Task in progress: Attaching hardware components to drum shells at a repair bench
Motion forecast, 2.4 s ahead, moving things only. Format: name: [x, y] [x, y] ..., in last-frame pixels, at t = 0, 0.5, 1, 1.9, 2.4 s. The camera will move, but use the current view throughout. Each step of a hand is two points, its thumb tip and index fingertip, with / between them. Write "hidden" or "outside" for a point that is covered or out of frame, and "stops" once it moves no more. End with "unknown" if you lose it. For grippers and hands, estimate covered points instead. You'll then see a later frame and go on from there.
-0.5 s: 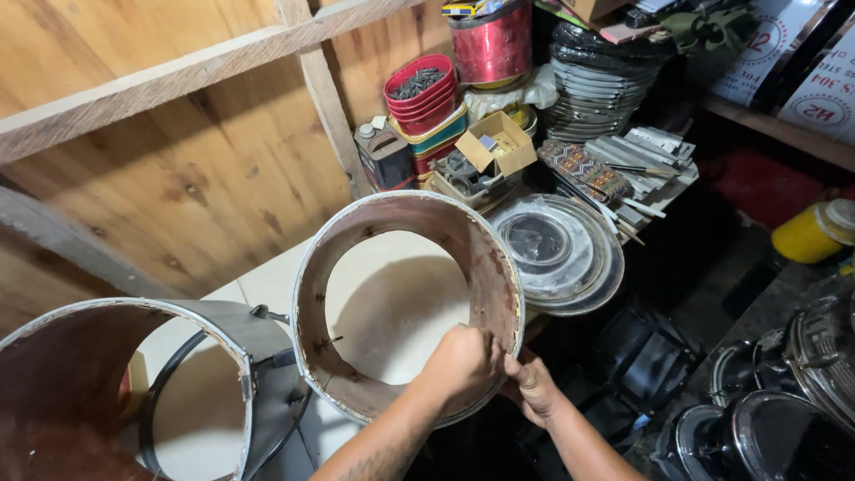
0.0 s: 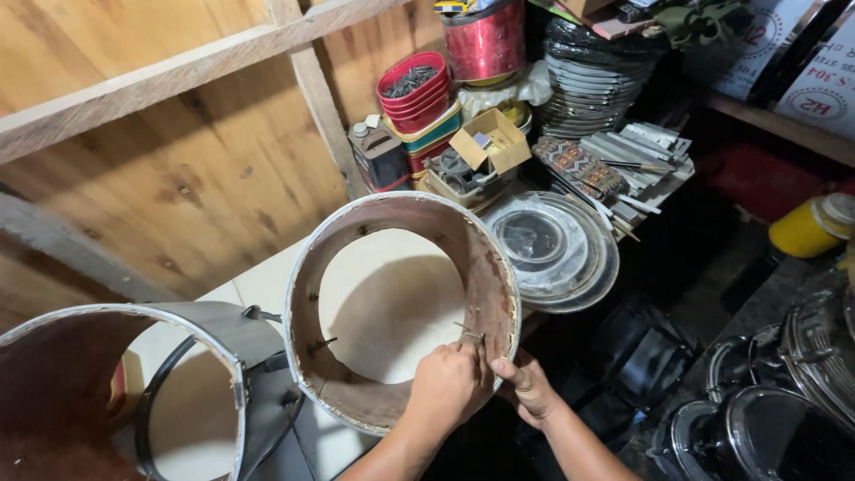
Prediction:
small metal wrench: [480, 349] [484, 355] [485, 360] [484, 324] [477, 305]
left hand: [488, 363]/[471, 361] [472, 383]/[466, 381] [471, 400]/[462, 408] [484, 313]/[479, 326] [483, 274]/[467, 289]

